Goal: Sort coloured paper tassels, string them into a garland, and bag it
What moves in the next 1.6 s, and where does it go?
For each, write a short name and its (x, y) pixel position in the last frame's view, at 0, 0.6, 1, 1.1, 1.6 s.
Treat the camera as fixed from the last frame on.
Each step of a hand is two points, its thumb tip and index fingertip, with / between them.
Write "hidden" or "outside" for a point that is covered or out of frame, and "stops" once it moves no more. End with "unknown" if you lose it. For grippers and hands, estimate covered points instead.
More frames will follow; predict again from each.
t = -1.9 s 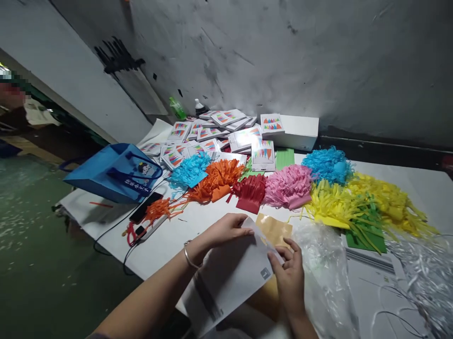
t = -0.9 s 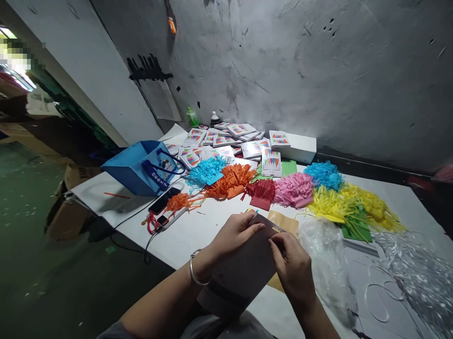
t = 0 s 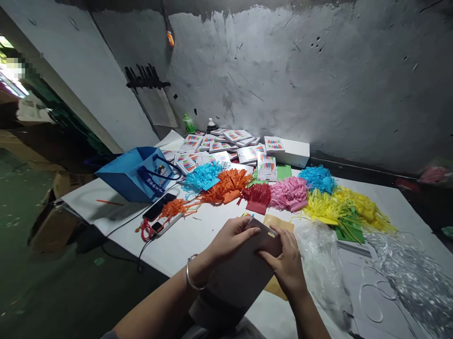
white printed garland box: (237, 275) (219, 249) (199, 230) (200, 230) (205, 224)
multicoloured tassel bundle: (247, 234) (247, 234) (247, 234) (247, 234) (240, 246)
left hand: (261, 228)/(258, 234) (187, 205)/(189, 203) (145, 208)/(150, 208) (145, 208)/(144, 207) (206, 251)/(219, 233)
right hand: (262, 246)/(269, 228) (254, 305)/(250, 272) (212, 260)/(206, 252) (210, 261)/(201, 254) (236, 233)/(239, 221)

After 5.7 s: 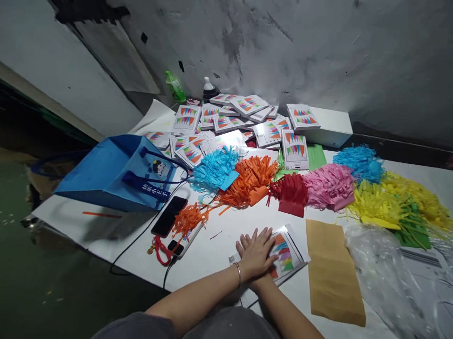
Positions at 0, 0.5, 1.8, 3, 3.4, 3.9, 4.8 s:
white printed garland box: (277, 257) (274, 266) (280, 330) (278, 325) (278, 329) outside outside
left hand: (273, 249)/(272, 233) (263, 270)/(262, 259) (251, 306)/(250, 266) (256, 286)/(268, 289) (260, 286)/(263, 264) (274, 321)/(276, 313) (275, 308)/(277, 298)
right hand: (235, 253)/(237, 242) (278, 291)/(286, 274) (302, 332)/(324, 299) (312, 322)/(311, 321) (314, 319)/(320, 287) (300, 327)/(298, 319) (303, 324)/(298, 314)

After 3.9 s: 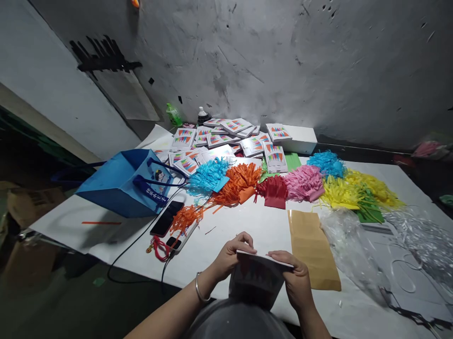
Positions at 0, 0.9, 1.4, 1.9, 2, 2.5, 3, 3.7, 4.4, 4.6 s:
white printed garland box: (258, 278) (255, 278) (258, 282) (256, 284) (256, 283) (258, 286) (266, 288) (260, 277) stops
left hand: (253, 256)/(255, 255) (255, 254)/(257, 250) (261, 266)/(258, 239) (260, 260)/(257, 241) (261, 261)/(258, 241) (261, 261)/(253, 233) (268, 273)/(277, 273) (277, 268)/(285, 270) (280, 270)/(286, 275) (279, 271)/(285, 275)
right hand: (275, 267)/(272, 261) (277, 266)/(270, 253) (267, 261)/(258, 257) (268, 262)/(260, 259) (267, 260)/(259, 258) (268, 268)/(254, 257) (279, 267)/(269, 261) (282, 267)/(270, 256) (290, 270)/(280, 259) (290, 274)/(280, 261)

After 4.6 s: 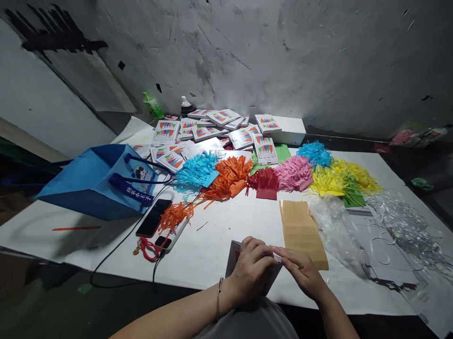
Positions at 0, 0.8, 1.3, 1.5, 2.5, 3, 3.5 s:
white printed garland box: (255, 268) (257, 273) (257, 263) (254, 257) (275, 254) (282, 245) (282, 242)
left hand: (271, 260)/(276, 263) (241, 250)/(246, 237) (239, 255)/(238, 234) (240, 248)/(244, 244) (283, 220)/(278, 215) (293, 216)/(291, 213) (300, 219)/(298, 217)
right hand: (282, 262)/(272, 251) (268, 272)/(270, 252) (267, 266)/(268, 250) (273, 262)/(280, 240) (295, 243)/(293, 233) (304, 220)/(310, 209) (307, 218)/(303, 213)

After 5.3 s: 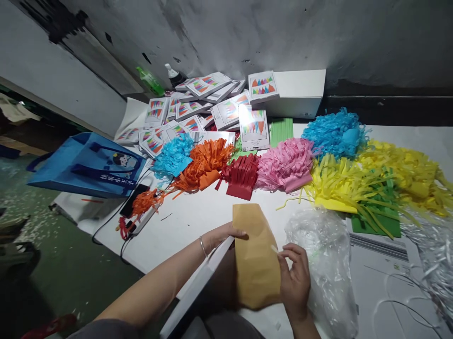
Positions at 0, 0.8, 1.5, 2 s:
white printed garland box: (200, 287) (154, 311) (140, 325) (150, 314)
brown sticker sheet: (255, 256) (259, 243) stops
left hand: (248, 235)/(255, 228) (148, 300)/(163, 284) (160, 276)/(172, 274) (161, 275)/(175, 270)
right hand: (283, 258)/(281, 257) (197, 293)/(173, 294) (158, 291)/(162, 294) (179, 272)/(174, 278)

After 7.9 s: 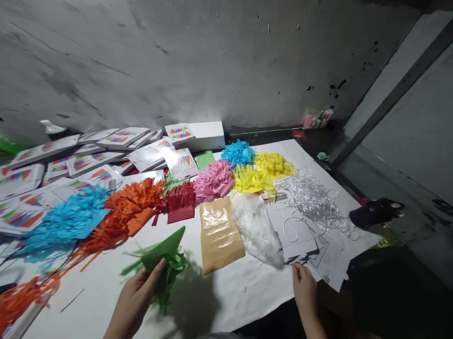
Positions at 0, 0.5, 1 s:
green paper tassel bunch: (161, 264) (194, 262) (198, 263)
clear plastic bag: (255, 227) (247, 219) (250, 223)
left hand: (169, 261)/(172, 261) (188, 265)/(189, 267) (193, 267)/(194, 269)
right hand: (294, 266)/(290, 266) (247, 240)/(242, 230) (243, 239)/(245, 233)

